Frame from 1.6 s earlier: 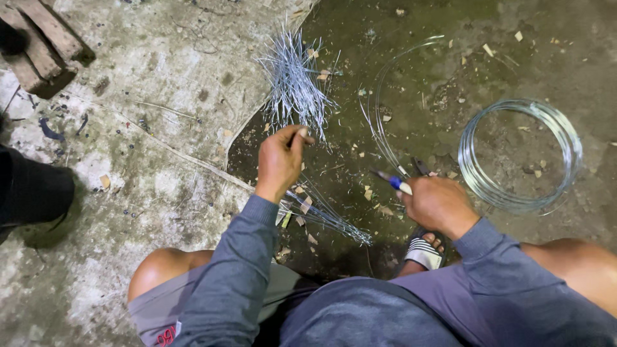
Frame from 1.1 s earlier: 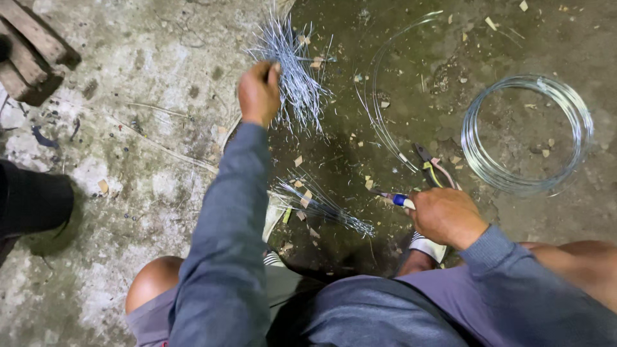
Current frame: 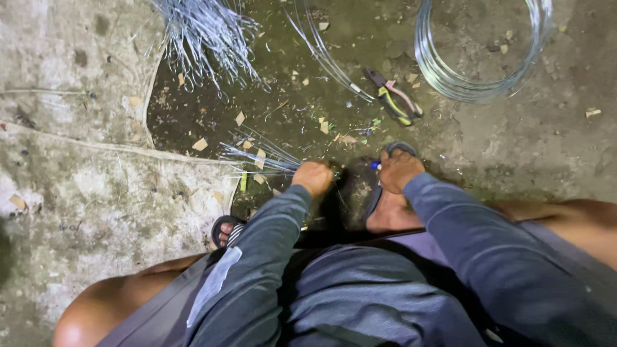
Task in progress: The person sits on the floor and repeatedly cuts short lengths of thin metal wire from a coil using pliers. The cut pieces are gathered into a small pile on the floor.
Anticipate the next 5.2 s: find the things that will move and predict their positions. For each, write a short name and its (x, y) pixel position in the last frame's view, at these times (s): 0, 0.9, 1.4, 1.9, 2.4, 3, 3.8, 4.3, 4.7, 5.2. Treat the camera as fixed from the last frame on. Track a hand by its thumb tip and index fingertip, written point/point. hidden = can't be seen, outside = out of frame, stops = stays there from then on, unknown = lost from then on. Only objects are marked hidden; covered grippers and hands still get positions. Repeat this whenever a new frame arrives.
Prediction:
thin looped wire strand: hidden (349, 79) (355, 71) outside (274, 96) (270, 120) (235, 130) (217, 162) (213, 135) (220, 146)
left hand: (329, 174)/(322, 181) (325, 153)/(326, 148) (289, 112)/(287, 110) (211, 74)/(210, 58) (238, 150)/(243, 124) (245, 167)/(248, 149) (216, 159)/(235, 139) (46, 160)/(61, 148) (109, 158)/(120, 121) (116, 174)/(100, 148)
right hand: (382, 167)/(385, 154) (376, 98)/(377, 96) (374, 83)/(375, 80) outside (294, 128)/(281, 119) (288, 146)/(278, 141) (270, 177)/(262, 173) (282, 198)/(279, 199) (284, 170)/(279, 169) (277, 177)/(275, 173)

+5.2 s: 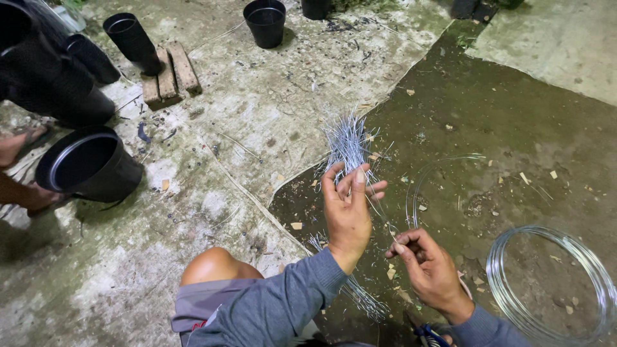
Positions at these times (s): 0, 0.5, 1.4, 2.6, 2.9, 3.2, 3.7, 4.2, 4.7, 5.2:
thin looped wire strand: (376, 207) (356, 204) (353, 208) (386, 198) (361, 213) (351, 241) (433, 263) (438, 257) (429, 240) (417, 222)
left hand: (356, 175)/(346, 163) (321, 156)/(327, 154) (303, 142)/(312, 131) (336, 149)/(349, 149) (414, 252)/(422, 231) (420, 267)/(423, 257) (425, 270)/(433, 259) (427, 258)/(430, 251) (415, 243)/(417, 244) (407, 227)/(407, 226)
right hand: (399, 247)/(397, 244) (394, 260)/(391, 257) (396, 267)/(392, 267) (429, 238)/(422, 237) (432, 249)/(431, 249) (433, 267)/(431, 264) (440, 268)/(438, 274) (468, 260)/(454, 252) (465, 257)/(458, 249) (427, 260)/(423, 240)

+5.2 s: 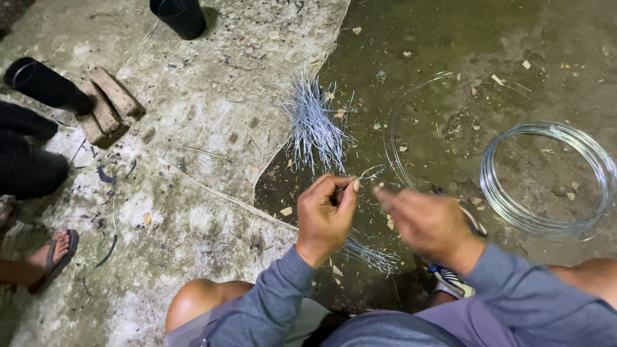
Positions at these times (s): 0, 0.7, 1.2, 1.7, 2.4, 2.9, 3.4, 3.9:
thin looped wire strand: (364, 176) (378, 193) (382, 206) (372, 210) (371, 213) (366, 209) (367, 205) (370, 213)
left hand: (356, 185)/(357, 183) (368, 197)/(370, 197) (371, 214)/(372, 214) (367, 214)/(365, 211) (363, 218)/(357, 217) (356, 212)/(351, 210) (358, 208)/(353, 208) (361, 217)/(357, 216)
right hand: (388, 208)/(377, 191) (379, 212)/(370, 207) (380, 175)/(373, 174) (404, 226)/(392, 216) (402, 199)/(386, 191) (396, 244)/(384, 240) (378, 253)/(369, 250) (371, 214)/(364, 217)

